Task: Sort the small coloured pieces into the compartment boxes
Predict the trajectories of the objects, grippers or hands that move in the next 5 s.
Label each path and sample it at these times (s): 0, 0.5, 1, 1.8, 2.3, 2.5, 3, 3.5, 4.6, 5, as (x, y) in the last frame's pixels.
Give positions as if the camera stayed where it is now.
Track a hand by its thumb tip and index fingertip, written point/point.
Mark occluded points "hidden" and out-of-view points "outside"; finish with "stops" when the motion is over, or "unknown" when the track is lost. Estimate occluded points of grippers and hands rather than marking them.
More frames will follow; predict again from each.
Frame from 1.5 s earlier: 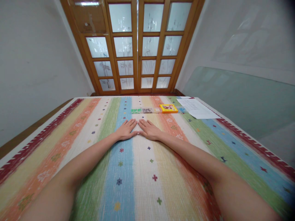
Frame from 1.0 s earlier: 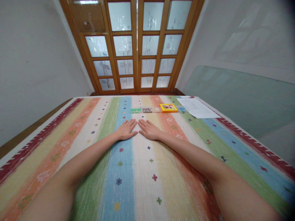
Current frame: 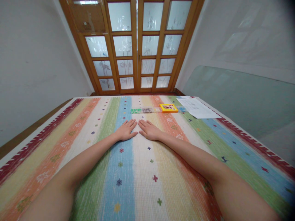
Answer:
clear box of green pieces: (136, 110) (136, 110) (136, 110) (136, 110) (136, 110) (136, 110) (136, 111) (127, 114) (104, 115) (104, 115)
clear box of dark pieces: (147, 110) (147, 110) (147, 110) (147, 110) (147, 110) (147, 110) (147, 110) (138, 113) (117, 114) (116, 115)
small clear box of beige pieces: (157, 110) (157, 110) (157, 110) (157, 110) (157, 110) (158, 109) (157, 109) (148, 111) (127, 114) (126, 113)
yellow cartoon box: (169, 108) (169, 108) (169, 108) (169, 108) (168, 108) (168, 108) (168, 107) (158, 109) (140, 112) (139, 111)
clear hinged plastic box: (182, 109) (182, 109) (182, 109) (182, 109) hidden hidden hidden (169, 111) (152, 112) (153, 113)
bunch of small blue pieces: (182, 109) (182, 109) (182, 109) (182, 109) hidden hidden hidden hidden (153, 112) (154, 114)

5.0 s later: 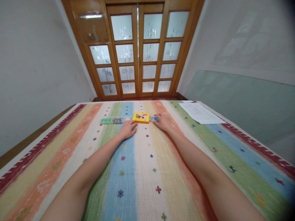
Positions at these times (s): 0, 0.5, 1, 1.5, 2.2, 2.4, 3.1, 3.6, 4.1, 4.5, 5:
clear hinged plastic box: (154, 118) (140, 126) (136, 126) (133, 127) (134, 128) (133, 127) (132, 124) (133, 124) (134, 125) stops
bunch of small blue pieces: (156, 119) (143, 126) (139, 126) (134, 127) (137, 129) (136, 128) (134, 127) (134, 131) stops
left hand: (136, 129)/(139, 125) (135, 129)/(136, 123) (135, 131)/(135, 122) (134, 129)/(135, 123) (131, 131)/(134, 118) (129, 130)/(132, 117) (129, 129)/(131, 115) (129, 129)/(133, 117) (129, 127)/(134, 116) (134, 127)/(133, 114) (138, 125)/(134, 115)
right hand: (154, 121)/(155, 116) (142, 129)/(141, 123) (138, 129)/(136, 124) (136, 130)/(134, 124) (140, 124)/(138, 123) (141, 123)/(138, 121) (140, 125)/(136, 122) (139, 125)/(137, 123) (141, 126)/(137, 121) (139, 128)/(138, 115) (137, 126)/(137, 116)

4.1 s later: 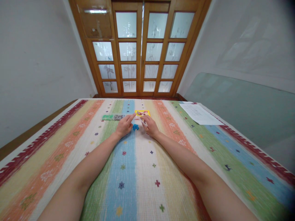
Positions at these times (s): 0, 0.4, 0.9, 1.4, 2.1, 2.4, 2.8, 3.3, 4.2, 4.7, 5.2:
yellow cartoon box: (143, 114) (143, 114) (143, 114) (143, 114) (143, 114) (143, 114) (142, 115) (143, 115) (142, 118) (143, 118) (145, 119)
clear hinged plastic box: (137, 122) (138, 120) (139, 120) (140, 119) (159, 113) (162, 115) stops
left hand: (130, 123)/(136, 114) (136, 124)/(135, 111) (140, 123)/(135, 113) (138, 121)/(138, 117) (134, 121)/(135, 120) (133, 122)/(134, 121) (141, 133)/(142, 127) (138, 129)/(139, 124) (134, 124)/(136, 122) (135, 126)/(137, 122) (135, 127)/(138, 122)
right hand: (142, 123)/(139, 118) (140, 125)/(141, 113) (139, 124)/(139, 113) (140, 123)/(142, 113) (162, 114)/(165, 111) (157, 115)/(159, 110) (147, 122)/(146, 117) (147, 120)/(147, 119) (146, 120)/(148, 121) (145, 124)/(146, 116) (151, 117)/(151, 117)

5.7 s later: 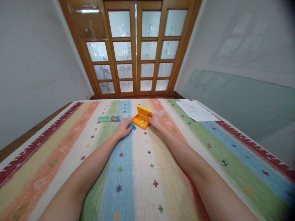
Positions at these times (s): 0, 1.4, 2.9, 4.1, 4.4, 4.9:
yellow cartoon box: (142, 118) (138, 117) (133, 121) (132, 115) (131, 114) (138, 111)
bunch of small yellow pieces: (139, 122) hidden hidden hidden hidden (132, 124)
left hand: (132, 127)/(134, 121) (126, 121)/(127, 117) (124, 115)/(128, 115) (126, 116)/(123, 118) (131, 119)/(130, 118) (132, 121)/(132, 119)
right hand: (148, 116)/(148, 119) (139, 121)/(138, 118) (136, 127)/(135, 114) (138, 122)/(136, 113) stops

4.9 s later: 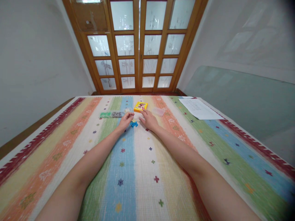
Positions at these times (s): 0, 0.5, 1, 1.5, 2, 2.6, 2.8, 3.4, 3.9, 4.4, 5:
small clear box of beige pieces: (128, 110) (128, 110) (128, 111) (128, 110) (129, 112) (132, 115) (137, 118) stops
yellow cartoon box: (141, 107) (141, 107) (141, 106) (142, 110) (143, 110) (146, 110) stops
left hand: (134, 117)/(134, 115) (131, 122)/(131, 115) (127, 120)/(128, 114) (127, 117)/(129, 113) (128, 116)/(128, 111) (132, 118)/(132, 113) (135, 118)/(135, 115) (137, 120)/(136, 113) (129, 120)/(135, 111) (132, 119)/(140, 114) (131, 120)/(138, 110)
right hand: (140, 118)/(140, 111) (141, 117)/(141, 111) (135, 113)/(134, 109) (149, 115)/(148, 115) (146, 115)/(145, 112) (148, 114)/(146, 113) (140, 117)/(138, 115) (142, 115)/(141, 116) stops

